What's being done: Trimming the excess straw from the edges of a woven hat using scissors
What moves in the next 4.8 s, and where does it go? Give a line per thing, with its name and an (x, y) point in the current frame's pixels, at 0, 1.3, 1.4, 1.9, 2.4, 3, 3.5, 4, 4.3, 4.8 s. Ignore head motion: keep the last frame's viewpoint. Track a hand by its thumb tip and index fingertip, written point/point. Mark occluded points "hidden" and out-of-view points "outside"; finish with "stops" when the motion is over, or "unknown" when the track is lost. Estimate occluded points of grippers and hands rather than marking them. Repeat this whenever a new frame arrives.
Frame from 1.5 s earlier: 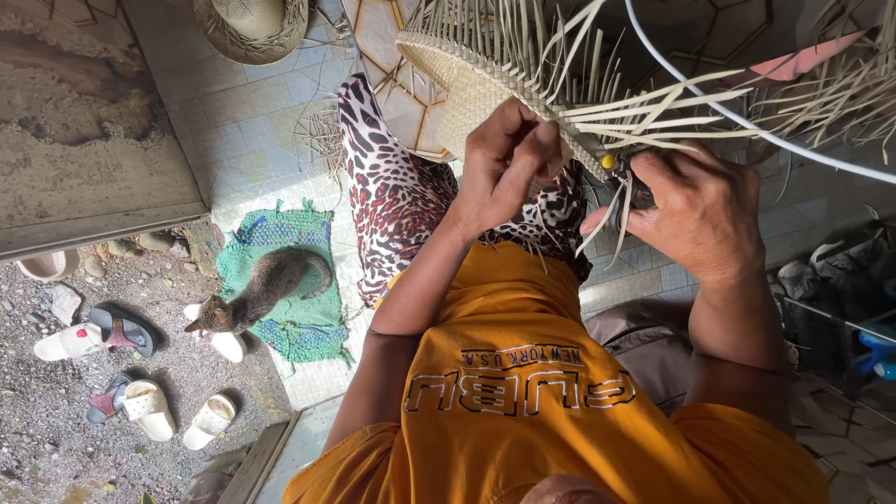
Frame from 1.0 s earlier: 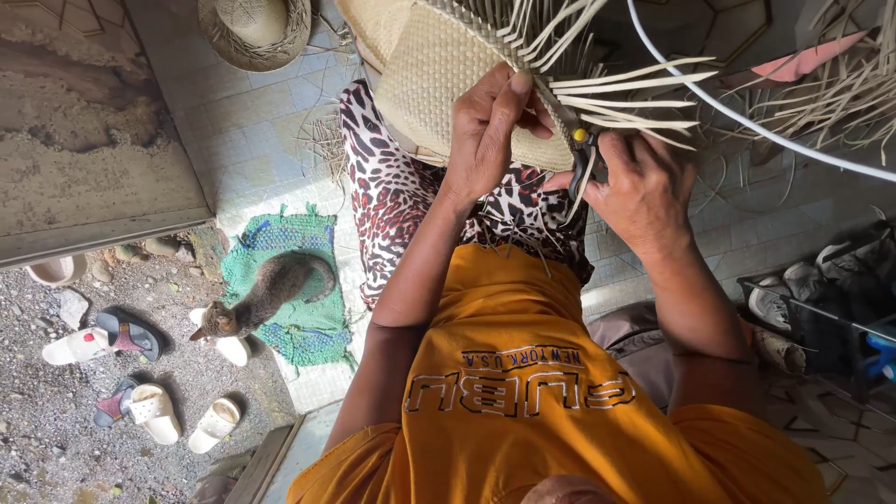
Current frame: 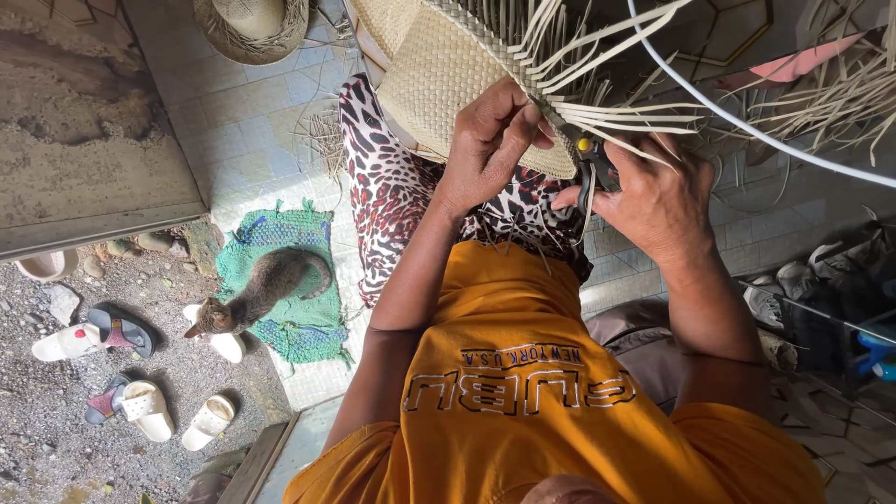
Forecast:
woven straw hat with untrimmed fringe: (451, 70) (460, 79) (459, 79) (459, 79) (460, 80) (464, 84) (470, 83) (475, 86) stops
left hand: (530, 110)/(543, 132) (549, 132)/(559, 149) (551, 132)/(560, 145) (552, 134)/(559, 149) (558, 131)/(559, 141) (559, 138)/(557, 146) (565, 145)/(562, 153) (561, 154)/(565, 158) stops
right hand: (550, 204)/(602, 134) (551, 214)/(620, 165) (552, 215)/(619, 164) (551, 212)/(629, 172) (556, 213)/(633, 165) (558, 212)/(627, 164) (561, 212)/(639, 170) (569, 229)/(632, 158) (567, 213)/(638, 167) (566, 217)/(621, 156)

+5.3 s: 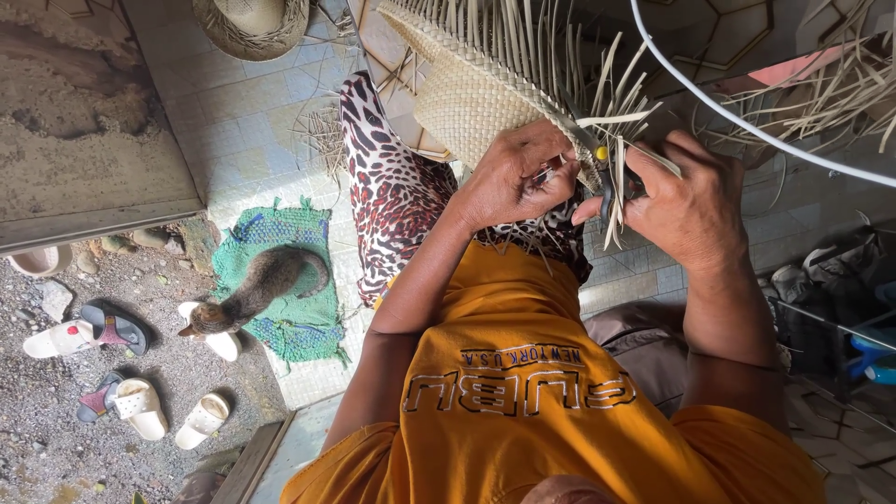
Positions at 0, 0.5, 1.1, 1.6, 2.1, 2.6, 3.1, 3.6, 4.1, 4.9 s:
woven straw hat with untrimmed fringe: (482, 84) (481, 85) (464, 69) (461, 56) (431, 46) (432, 38) (450, 3) outside outside outside
black scissors with yellow pivot: (602, 157) (598, 153) (644, 145) (624, 143) (534, 178) (528, 173) (514, 139) (499, 118) (499, 112) (506, 93)
left hand: (562, 162)/(571, 169) (562, 162)/(574, 160) (495, 120)/(477, 126) (423, 66)/(415, 78) (404, 87)/(400, 65) (441, 97)/(433, 120) (444, 54)/(450, 53) (424, 55)/(402, 28) (421, 55)/(409, 17) (458, 71)/(457, 55)
right hand: (565, 214)/(621, 160) (562, 213)/(641, 171) (607, 173)/(664, 144) (587, 168)/(609, 150) (497, 191)/(536, 143) (502, 159)/(520, 147) (485, 123)/(515, 100) (470, 171)/(498, 99) (479, 167)/(506, 105) (481, 147)/(529, 78)

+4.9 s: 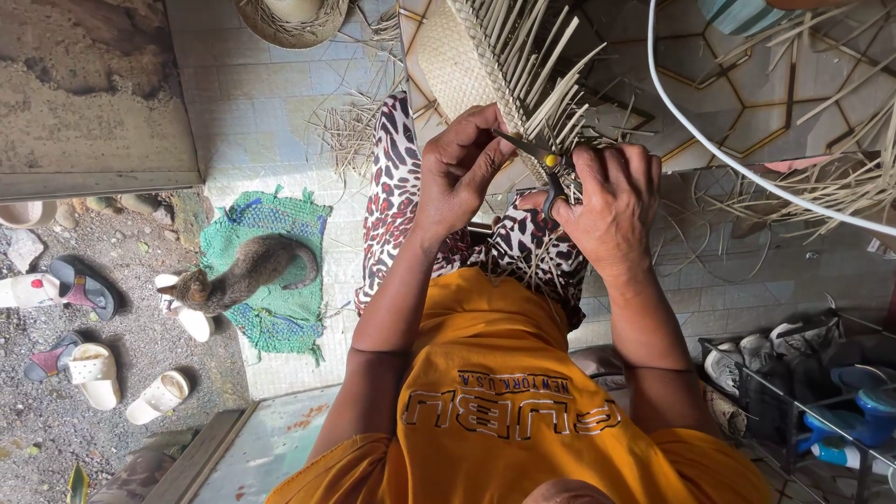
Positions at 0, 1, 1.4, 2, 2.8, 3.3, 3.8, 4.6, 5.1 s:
woven straw hat with untrimmed fringe: (490, 70) (495, 78) (503, 79) (504, 82) (510, 88) (511, 91) (519, 93) stops
black scissors with yellow pivot: (550, 162) (555, 168) (577, 181) (567, 183) (565, 178) (570, 179) (571, 182) (592, 198) (580, 186)
left hand: (516, 143)/(517, 127) (525, 146)/(526, 138) (517, 144)/(515, 135) (508, 142)/(510, 145) (527, 155)/(531, 161) (535, 159)/(534, 168) (538, 157)/(535, 169) (520, 148)/(519, 152) (538, 161)/(528, 170)
right hand: (516, 207)/(575, 153) (521, 205)/(581, 183) (533, 217)/(581, 180) (535, 228)/(587, 182) (532, 222)/(593, 178) (536, 214)/(599, 192) (537, 214)/(602, 204) (551, 243)/(601, 187) (546, 229)/(606, 186)

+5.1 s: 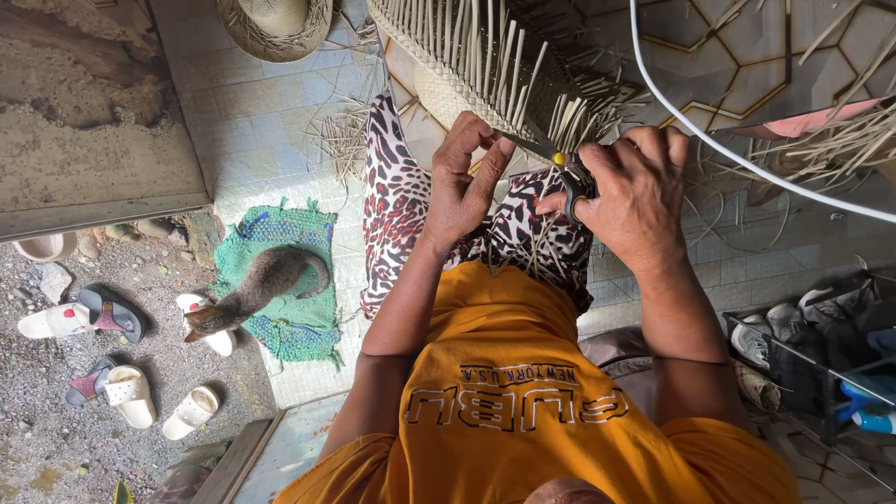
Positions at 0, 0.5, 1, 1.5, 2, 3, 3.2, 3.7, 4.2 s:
woven straw hat with untrimmed fringe: (487, 73) (487, 77) (492, 78) (500, 79) (496, 78) (505, 82) stops
black scissors with yellow pivot: (560, 161) (555, 158) (557, 158) (561, 161) (569, 166) (568, 168) (569, 168) (568, 168) (576, 169)
left hand: (510, 139)/(502, 149) (522, 149)/(518, 153) (513, 139)/(509, 150) (525, 146)/(518, 160) (508, 142)/(503, 152) (527, 156)/(521, 163) (514, 146)/(514, 157) (524, 149)/(519, 163) (525, 151)/(516, 161)
right hand: (531, 208)/(587, 158) (521, 204)/(588, 165) (525, 193)/(589, 173) (524, 202)/(592, 171) (534, 213)/(598, 178) (533, 204)/(598, 178) (533, 208)/(597, 180) (536, 201)/(599, 180) (541, 217)/(608, 177)

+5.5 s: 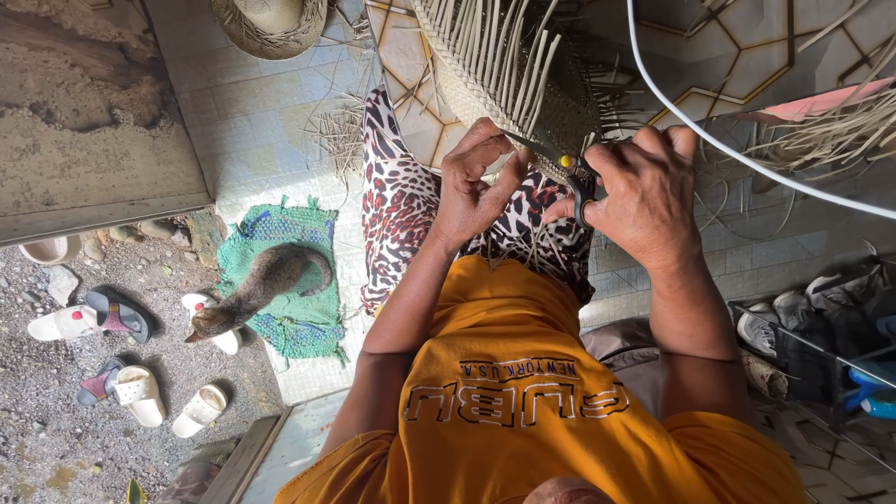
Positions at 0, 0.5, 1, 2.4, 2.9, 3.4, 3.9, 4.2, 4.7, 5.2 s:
woven straw hat with untrimmed fringe: (504, 78) (501, 79) (501, 79) (503, 81) (509, 81) (507, 82) (508, 81) (506, 78) (474, 54) (472, 62)
black scissors with yellow pivot: (567, 162) (562, 160) (563, 160) (578, 167) (577, 169) (570, 167) (572, 165) (573, 166) (576, 152) (549, 142)
left hand: (527, 151)/(518, 163) (536, 157)/(529, 167) (537, 157)/(526, 169) (521, 145)/(511, 161) (535, 158)/(533, 167) (543, 164)/(537, 166) (543, 164)/(534, 170) (500, 134)/(506, 134) (509, 111)/(494, 134) (512, 128)/(511, 141)
right hand: (536, 220)/(596, 173) (523, 207)/(592, 161) (527, 201)/(598, 174) (545, 222)/(604, 174) (545, 224)/(606, 174) (533, 215)/(603, 184) (541, 203)/(609, 185) (538, 207)/(601, 185) (530, 197)/(596, 167) (512, 194)/(568, 131)

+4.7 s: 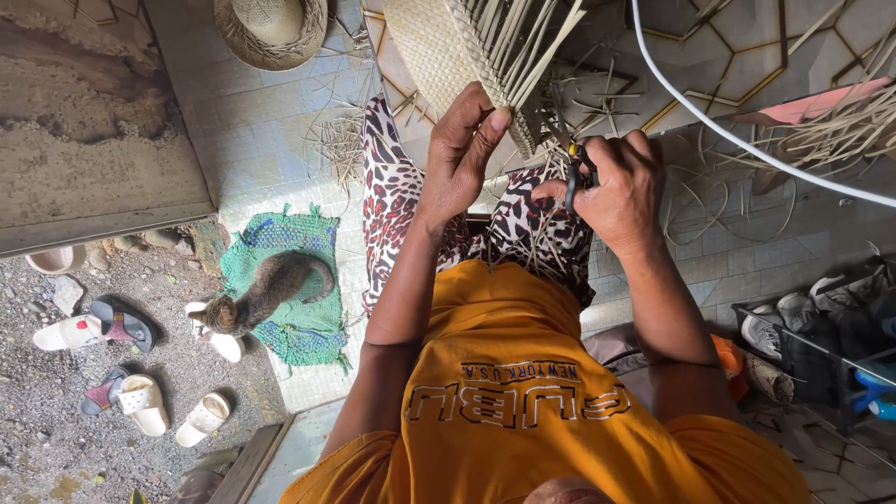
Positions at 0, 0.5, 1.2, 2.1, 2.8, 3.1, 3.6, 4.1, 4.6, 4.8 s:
woven straw hat with untrimmed fringe: (469, 59) (467, 67) (470, 68) (479, 70) (483, 69) (479, 65) (480, 71) (485, 74) (491, 78) (492, 78)
black scissors with yellow pivot: (573, 154) (546, 144) (547, 148) (555, 153) (559, 154) (556, 156) (555, 157) (565, 159) stops
left hand: (504, 113)/(490, 136) (508, 131)/(508, 144) (517, 134)/(517, 147) (520, 141)/(521, 150) (523, 139)/(521, 150) (508, 132)/(512, 143) (504, 128)/(506, 138) (514, 144)/(510, 151) (533, 151)/(524, 161) (534, 153)/(526, 162)
right hand: (528, 199)/(593, 169) (510, 196)/(564, 134) (520, 166)/(574, 162) (511, 195)/(579, 156) (531, 169)/(587, 173) (520, 184)/(584, 170) (523, 187)/(582, 175) (524, 210)/(586, 155) (518, 203)/(592, 167) (521, 201)/(595, 177)

